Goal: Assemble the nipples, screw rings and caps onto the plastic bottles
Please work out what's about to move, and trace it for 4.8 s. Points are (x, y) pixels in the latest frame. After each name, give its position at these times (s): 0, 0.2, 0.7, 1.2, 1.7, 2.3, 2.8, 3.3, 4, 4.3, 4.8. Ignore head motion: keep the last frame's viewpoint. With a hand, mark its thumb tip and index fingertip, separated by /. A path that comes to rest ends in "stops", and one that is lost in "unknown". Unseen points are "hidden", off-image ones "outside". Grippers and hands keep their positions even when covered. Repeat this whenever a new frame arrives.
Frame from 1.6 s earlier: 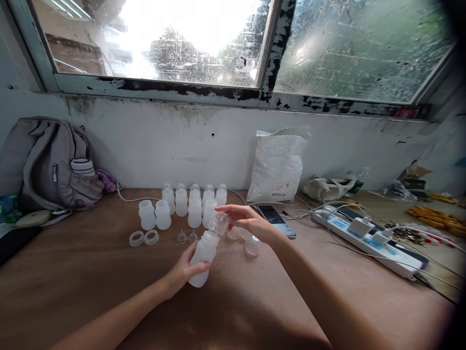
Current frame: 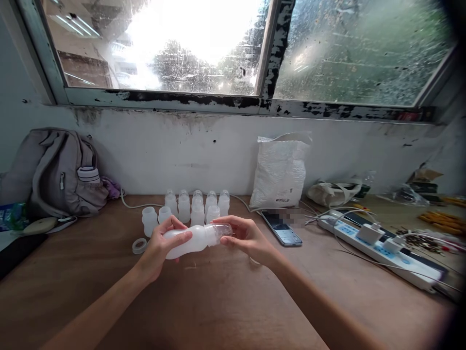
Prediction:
frosted plastic baby bottle: (186, 241) (188, 252) (194, 279) (197, 288) (188, 231) (182, 221) stops
clear dome cap: (223, 233) (233, 248) (238, 282) (242, 286) (215, 216) (183, 201) stops
white screw ring: (154, 245) (154, 245) (154, 245) (154, 245) (154, 245) (154, 245) (154, 245) (155, 245) (195, 243) (206, 261) (206, 263)
clear silicone nipple: (196, 245) (196, 245) (196, 245) (196, 245) (196, 245) (196, 245) (196, 245) (196, 245) (204, 251) (209, 254) (216, 260)
left hand: (192, 232)/(184, 236) (192, 243)/(180, 241) (201, 266)/(186, 270) (199, 266)/(189, 279) (181, 223)/(181, 224) (153, 219)/(151, 220) (152, 247)/(152, 245) (155, 248)/(152, 252) (193, 254)/(198, 237) (204, 270)/(211, 247) (207, 269)/(208, 254)
right hand: (222, 243)/(214, 225) (233, 258)/(219, 235) (223, 232)/(210, 255) (226, 232)/(212, 259) (218, 210)/(215, 207) (178, 203)/(182, 195) (180, 204)/(180, 199) (181, 207)/(182, 200) (199, 254)/(200, 251) (215, 272)/(210, 257) (222, 260)/(214, 253)

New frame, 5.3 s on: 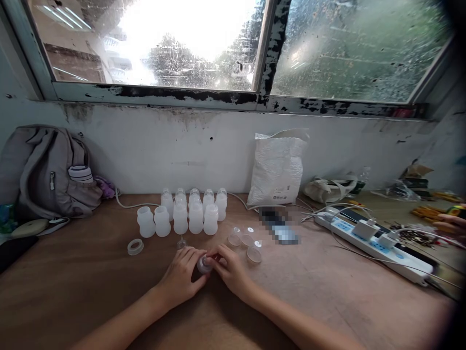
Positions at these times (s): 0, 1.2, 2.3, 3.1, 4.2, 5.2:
white screw ring: (205, 263) (205, 266) (206, 267) (205, 270) (208, 273) (201, 284)
clear silicone nipple: (208, 262) (205, 269) (206, 273) (205, 276) (208, 278) (200, 288)
left hand: (206, 274)/(210, 256) (201, 271)/(205, 264) (206, 264)/(206, 269) (205, 267)/(205, 273) (202, 277)/(207, 269) (199, 282)/(200, 278)
right hand: (209, 259)/(208, 261) (212, 271)/(208, 267) (208, 264)/(208, 266) (209, 269)/(210, 271) (214, 276)/(207, 267) (209, 292)/(206, 287)

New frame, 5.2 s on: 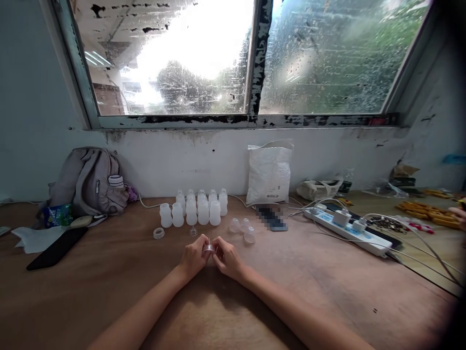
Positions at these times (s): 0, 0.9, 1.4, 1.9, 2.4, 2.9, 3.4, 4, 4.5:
white screw ring: (209, 248) (223, 239) (217, 249) (219, 246) (223, 232) (218, 237) (218, 237) (221, 233) (217, 240)
clear silicone nipple: (209, 252) (218, 236) hidden hidden hidden (218, 232) (218, 232) (227, 231) (223, 240)
frosted plastic baby bottle: (178, 215) (178, 215) (178, 218) (190, 226) (213, 245) (217, 253) (217, 253) (205, 236) (203, 241)
left hand: (208, 249)/(209, 247) (207, 242)/(205, 236) (179, 208)/(178, 209) (192, 213)/(191, 212) (218, 250)/(212, 232) (224, 262)/(225, 245) (223, 267)/(223, 249) (204, 236)/(203, 232) (195, 230)/(197, 239)
right hand: (215, 254)/(213, 251) (227, 229)/(227, 236) (217, 243)/(217, 243) (219, 240)/(220, 240) (230, 225)/(227, 227) (219, 240)/(216, 228) (221, 242)/(216, 228) (225, 234)/(223, 224) (219, 247)/(216, 234)

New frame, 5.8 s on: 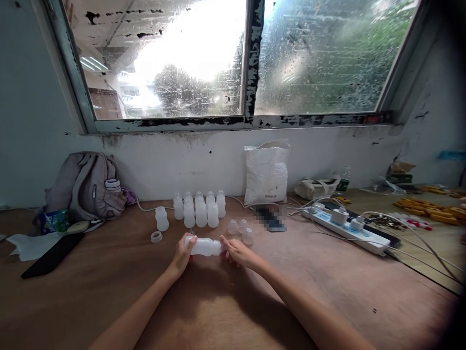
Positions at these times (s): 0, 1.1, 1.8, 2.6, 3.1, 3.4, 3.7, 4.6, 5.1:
white screw ring: (217, 248) (217, 248) (215, 255) (218, 271) (221, 278) (220, 263) (218, 243) (206, 236) (208, 239)
clear silicone nipple: (223, 248) (222, 247) hidden hidden hidden hidden (225, 238) (206, 229) hidden
frosted plastic baby bottle: (202, 247) (202, 247) (201, 251) (204, 263) (206, 268) (205, 257) (206, 250) stops
clear dome cap: (248, 237) (248, 237) (248, 237) (248, 237) (248, 237) (248, 237) (242, 233) (225, 220) (207, 229)
left hand: (196, 236)/(197, 242) (196, 236)/(197, 242) (194, 236)/(195, 242) (197, 246)/(200, 251) (199, 258)/(200, 255) (202, 255)/(203, 248) (208, 260)/(209, 243) stops
right hand: (219, 239)/(221, 251) (217, 255)/(214, 246) (212, 254)/(215, 257) (214, 289)/(218, 287) (216, 296)/(208, 287) (219, 276)/(213, 268) (230, 231)/(229, 228) (221, 219)/(224, 212) (201, 241)/(201, 231)

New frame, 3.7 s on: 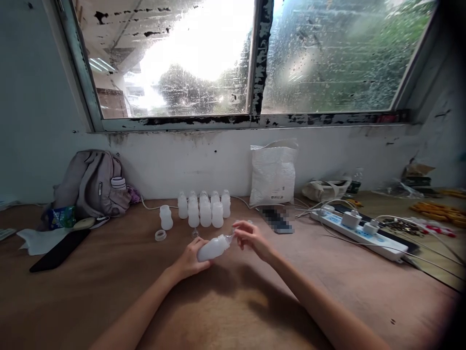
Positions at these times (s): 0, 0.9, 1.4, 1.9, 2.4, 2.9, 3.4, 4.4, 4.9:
white screw ring: (224, 243) (211, 236) (212, 239) (211, 238) (210, 234) (208, 231) (211, 239) (228, 268) (236, 274)
clear silicone nipple: (230, 238) (211, 228) hidden hidden hidden hidden hidden hidden hidden
frosted plastic baby bottle: (211, 250) (211, 251) (212, 252) (212, 252) (207, 254) (205, 251) (211, 258) (213, 264) (220, 271)
clear dome cap: (248, 233) (230, 220) (212, 229) (211, 229) (210, 225) (209, 221) (210, 229) (237, 271) (243, 275)
left hand: (213, 260)/(214, 243) (216, 260)/(214, 243) (216, 259)/(216, 245) (216, 261)/(216, 240) (213, 251)/(215, 244) (211, 248)/(212, 247) (218, 253)/(216, 247) (210, 250)/(208, 256) (212, 256)/(213, 263)
right hand: (236, 231)/(234, 228) (227, 219)/(230, 212) (206, 241)/(206, 231) (207, 241)/(205, 232) (204, 227)/(207, 229) (208, 209)/(201, 217) (203, 216)/(208, 225) (227, 241)/(219, 254) (229, 244)/(219, 260)

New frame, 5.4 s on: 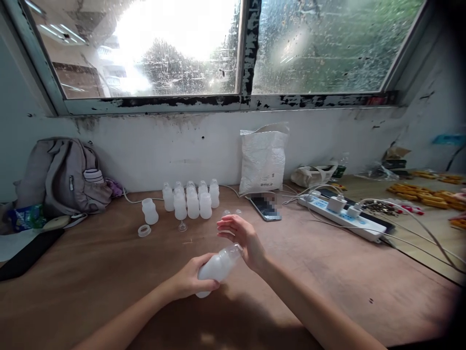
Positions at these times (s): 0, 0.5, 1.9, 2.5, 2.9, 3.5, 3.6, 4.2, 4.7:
white screw ring: (226, 260) (166, 204) (164, 198) stops
frosted plastic baby bottle: (212, 275) (164, 221) (165, 211) stops
clear dome cap: (234, 253) (167, 195) (163, 192) stops
white screw ring: (144, 231) hidden hidden (153, 233) (192, 226) (197, 230) (197, 232) stops
clear silicone nipple: (183, 227) (183, 227) (183, 227) (182, 225) (205, 226) (199, 231) stops
left hand: (219, 283)/(225, 262) (168, 223)/(169, 214) (159, 223)/(160, 216) (158, 232)/(158, 223) (194, 231)/(192, 220) (201, 237)/(196, 226) (201, 238)/(195, 229) (196, 231)/(195, 231) (195, 229)/(195, 232)
right hand: (234, 215)/(225, 218) (230, 216)/(223, 223) (213, 237)/(214, 245) (183, 226)/(186, 222) (204, 230)/(205, 224) (206, 239)/(200, 224) (204, 239)/(201, 225) (206, 230)/(206, 223) (200, 234)/(198, 231)

